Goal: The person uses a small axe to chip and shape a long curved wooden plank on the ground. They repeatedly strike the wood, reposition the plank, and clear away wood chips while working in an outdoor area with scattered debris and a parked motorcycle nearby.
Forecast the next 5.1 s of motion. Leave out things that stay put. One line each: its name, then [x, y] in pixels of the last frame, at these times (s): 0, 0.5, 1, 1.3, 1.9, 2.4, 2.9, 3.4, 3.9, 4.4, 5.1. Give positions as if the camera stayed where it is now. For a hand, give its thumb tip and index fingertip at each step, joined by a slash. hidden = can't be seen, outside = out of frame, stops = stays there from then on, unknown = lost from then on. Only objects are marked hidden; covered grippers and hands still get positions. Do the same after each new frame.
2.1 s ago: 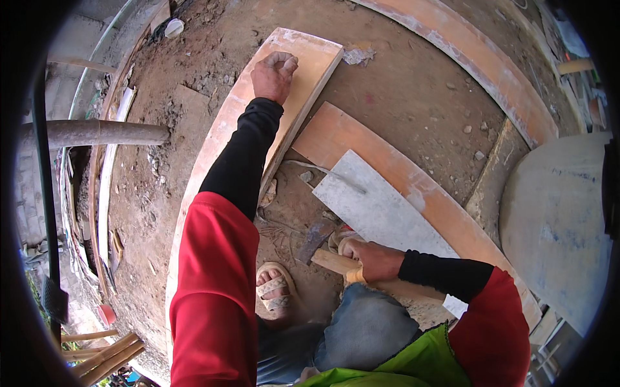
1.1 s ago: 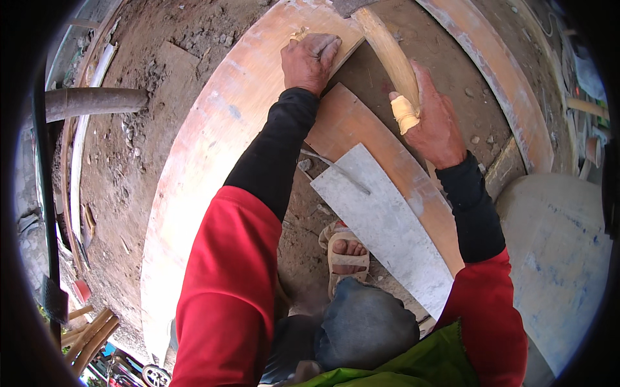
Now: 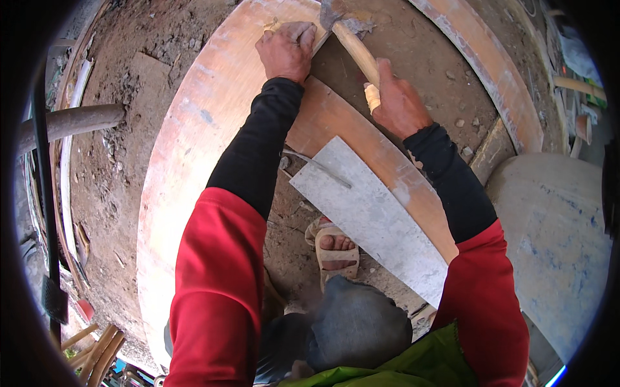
small axe with wooden handle: [362, 58] [354, 52] [361, 52] [360, 52] [382, 24] [421, 10] [413, 14] [392, 28] [347, 59] [362, 177] [302, 237]
long curved wooden plank: [192, 155] [192, 155] [192, 155] [192, 155] [192, 155] [192, 155] [192, 155] [192, 155] [192, 155] [192, 155] [185, 224]
left hand: [312, 29]/[305, 27] [315, 31]/[311, 29] [296, 33]/[293, 16] [318, 61]/[283, 28] [288, 55]/[280, 31] [290, 55]/[281, 31] [291, 54]/[282, 31] [291, 55]/[282, 32] [296, 54]/[281, 30] [169, 219]/[150, 185] [176, 302]/[187, 295]
right hand: [368, 88]/[378, 70] [363, 82]/[370, 56] [372, 85]/[383, 71] [372, 85]/[381, 67] [375, 63]/[390, 28] [402, 32]/outside [398, 42]/[421, 14] [380, 60]/[397, 33] [357, 88]/[366, 65] [355, 194]/[358, 187] [329, 251]/[308, 233]

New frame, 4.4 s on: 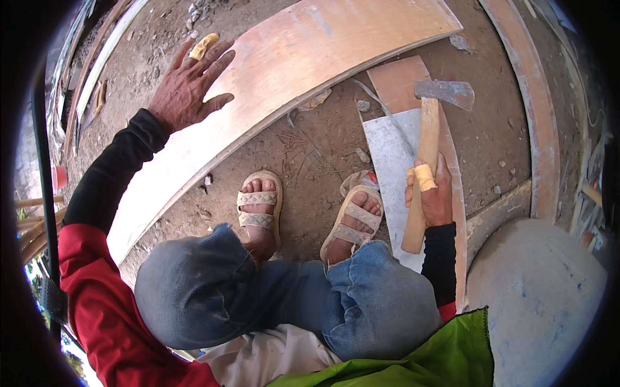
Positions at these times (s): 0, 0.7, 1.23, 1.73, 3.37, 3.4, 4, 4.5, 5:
small axe with wooden handle: [428, 150] [343, 181] [347, 127] [357, 136] [339, 162] [344, 163] [356, 192] stops
long curved wooden plank: [254, 87] [209, 132] [239, 100] [227, 113] [223, 109] [221, 113] [201, 120] stops
left hand: [229, 93]/[234, 51] [159, 200]/[172, 200] [174, 209]/[166, 200] [154, 196]/[153, 204] [171, 112]/[162, 106] [174, 113]/[163, 106] [287, 143]/[297, 134] [280, 136]/[288, 132] [288, 139]/[295, 134]
right hand: [418, 160]/[418, 158] [361, 206]/[354, 178] [386, 126]/[368, 111] [391, 146]/[380, 126] [333, 185]/[332, 175] [341, 188]/[339, 178] [351, 216]/[357, 198] stops

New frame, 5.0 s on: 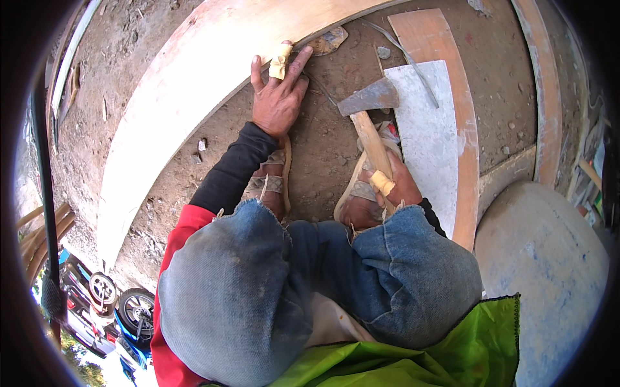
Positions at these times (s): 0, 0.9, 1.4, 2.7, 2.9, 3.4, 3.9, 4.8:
small axe with wooden handle: [373, 145] [376, 98] [336, 60] [284, 31] [282, 30] [285, 27] [342, 62] [433, 71]
small metal nail: hidden [269, 25] [248, 22] [244, 23] [244, 24] [245, 21] hidden hidden
left hand: [295, 90]/[302, 84] [251, 21]/[253, 18] [249, 44]/[243, 32] [251, 46]/[242, 32] [249, 45]/[241, 33] [247, 47]/[243, 33] [237, 31]/[230, 29] outside
right hand: [370, 172]/[373, 151] [371, 136]/[378, 119] [334, 95]/[349, 69] [305, 61]/[311, 36] [311, 59]/[313, 36] [310, 60]/[316, 38] [348, 100]/[366, 75] [416, 91]/[424, 84]

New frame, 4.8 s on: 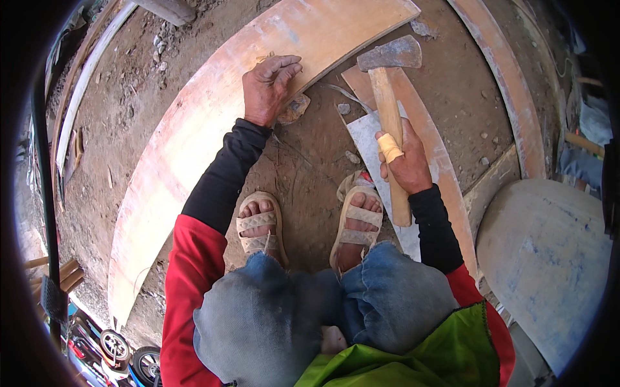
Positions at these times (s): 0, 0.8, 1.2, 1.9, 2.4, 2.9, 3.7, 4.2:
small axe with wooden handle: [388, 114] [343, 93] [355, 92] [343, 86] [364, 145] [334, 139] [337, 103] [337, 109]
long curved wooden plank: [208, 114] [208, 114] [208, 114] [208, 114] [208, 114] [201, 129] [198, 143] [195, 144]
left hand: [298, 69]/[297, 60] [301, 77]/[294, 62] [302, 75]/[299, 71] [302, 77]/[290, 56] [256, 79]/[214, 52] [236, 70]/[198, 66] stops
right hand: [376, 138]/[384, 128] [349, 133]/[361, 104] [358, 129]/[369, 105] [350, 129]/[362, 108] [362, 176]/[366, 165] [331, 155]/[328, 152] [346, 132]/[358, 111] [341, 130]/[355, 112]

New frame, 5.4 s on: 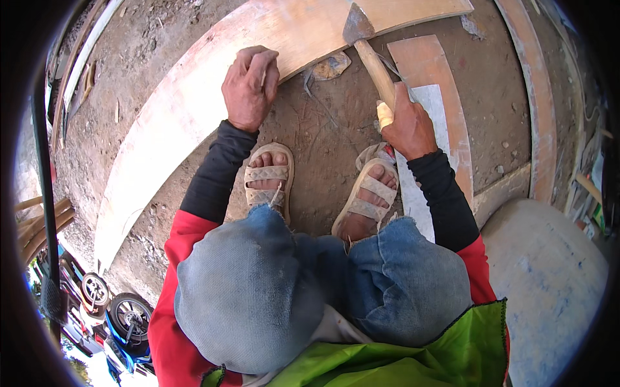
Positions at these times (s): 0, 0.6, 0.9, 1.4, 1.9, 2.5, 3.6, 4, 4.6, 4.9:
small axe with wooden handle: [377, 73] [376, 72] [377, 71] [394, 61] [333, 134] [275, 131] [238, 141] [233, 139] [241, 139] [279, 162]
left hand: [274, 67]/[274, 55] [306, 109]/[307, 103] [309, 107]/[311, 99] [189, 148]/[189, 144] [157, 152]/[156, 147] [209, 131]/[208, 125] [215, 118]/[208, 106] [217, 118]/[201, 100] [217, 118]/[200, 98] [203, 131]/[180, 102]
right hand: [381, 105]/[397, 96] [378, 105]/[394, 97] [380, 104]/[394, 93] [401, 91]/[410, 72] [345, 159]/[352, 135] [277, 166]/[299, 151] [253, 171]/[258, 151] [250, 166]/[253, 147] [256, 164]/[259, 145] [286, 184]/[293, 166]

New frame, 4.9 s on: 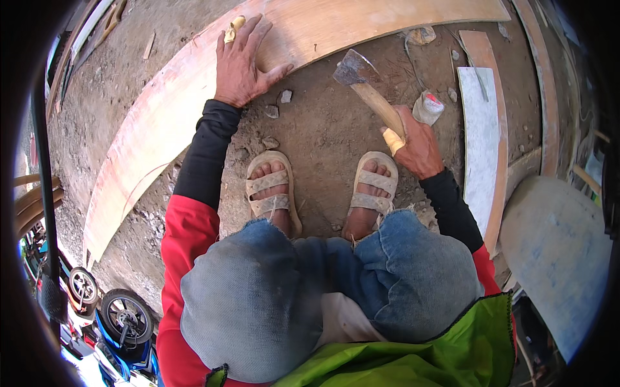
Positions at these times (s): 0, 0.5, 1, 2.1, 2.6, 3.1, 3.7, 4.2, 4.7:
small axe with wooden handle: [380, 105] [361, 134] [350, 138] [310, 114] [302, 101] [300, 154] [236, 172] stops
long curved wooden plank: [266, 41] [258, 50] [259, 54] [265, 50] [259, 43] [238, 52] [228, 58] [236, 51] [199, 67]
left hand: [289, 62]/[272, 24] [237, 39]/[221, 25] [197, 124]/[220, 115] [212, 105]/[216, 103] [215, 101]/[217, 99] [174, 172]/[178, 166] [147, 181]/[147, 176] [129, 185]/[130, 179] [132, 179]/[134, 178]
right hand: [385, 129]/[393, 112] [364, 160]/[365, 153] [356, 157]/[358, 150] [334, 144]/[340, 123] [317, 129]/[330, 115] [344, 155]/[349, 143] [295, 59]/[291, 59] [259, 58]/[257, 48] [261, 47]/[258, 36]

